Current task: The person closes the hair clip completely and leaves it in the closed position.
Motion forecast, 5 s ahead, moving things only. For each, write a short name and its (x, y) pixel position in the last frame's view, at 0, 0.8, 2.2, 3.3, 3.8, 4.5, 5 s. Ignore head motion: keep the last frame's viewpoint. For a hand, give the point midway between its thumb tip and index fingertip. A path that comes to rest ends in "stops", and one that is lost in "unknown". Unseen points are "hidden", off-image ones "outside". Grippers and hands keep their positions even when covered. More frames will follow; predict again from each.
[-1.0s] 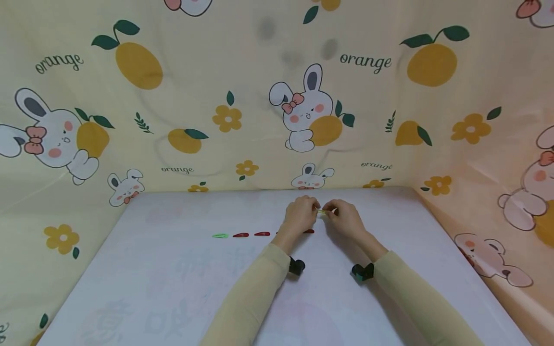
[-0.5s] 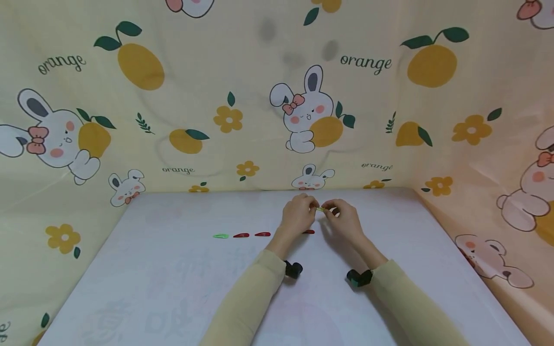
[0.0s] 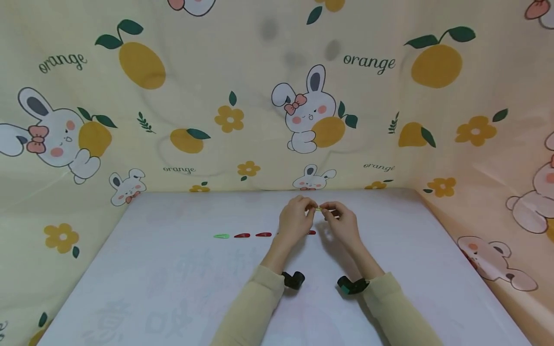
yellow snap hair clip: (319, 210) (314, 211) stops
left hand: (320, 208) (318, 212) stops

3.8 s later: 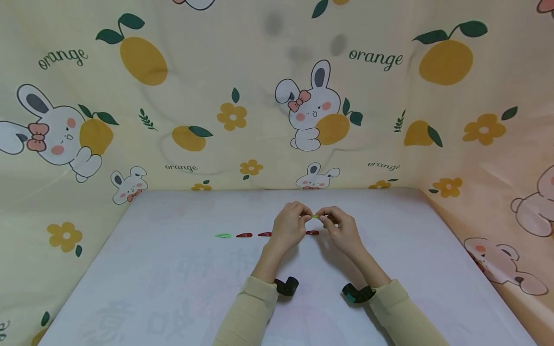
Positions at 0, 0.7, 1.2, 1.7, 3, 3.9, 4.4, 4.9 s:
yellow snap hair clip: (314, 217) (316, 217) (317, 214) (318, 213) (327, 207) (332, 218) (333, 227) (331, 230)
left hand: (315, 216) (316, 217) (318, 214) (319, 212) (328, 207) (331, 219) (332, 226) (330, 230)
right hand: (324, 215) (325, 216) (326, 214) (328, 212) (336, 207) (341, 218) (340, 226) (340, 230)

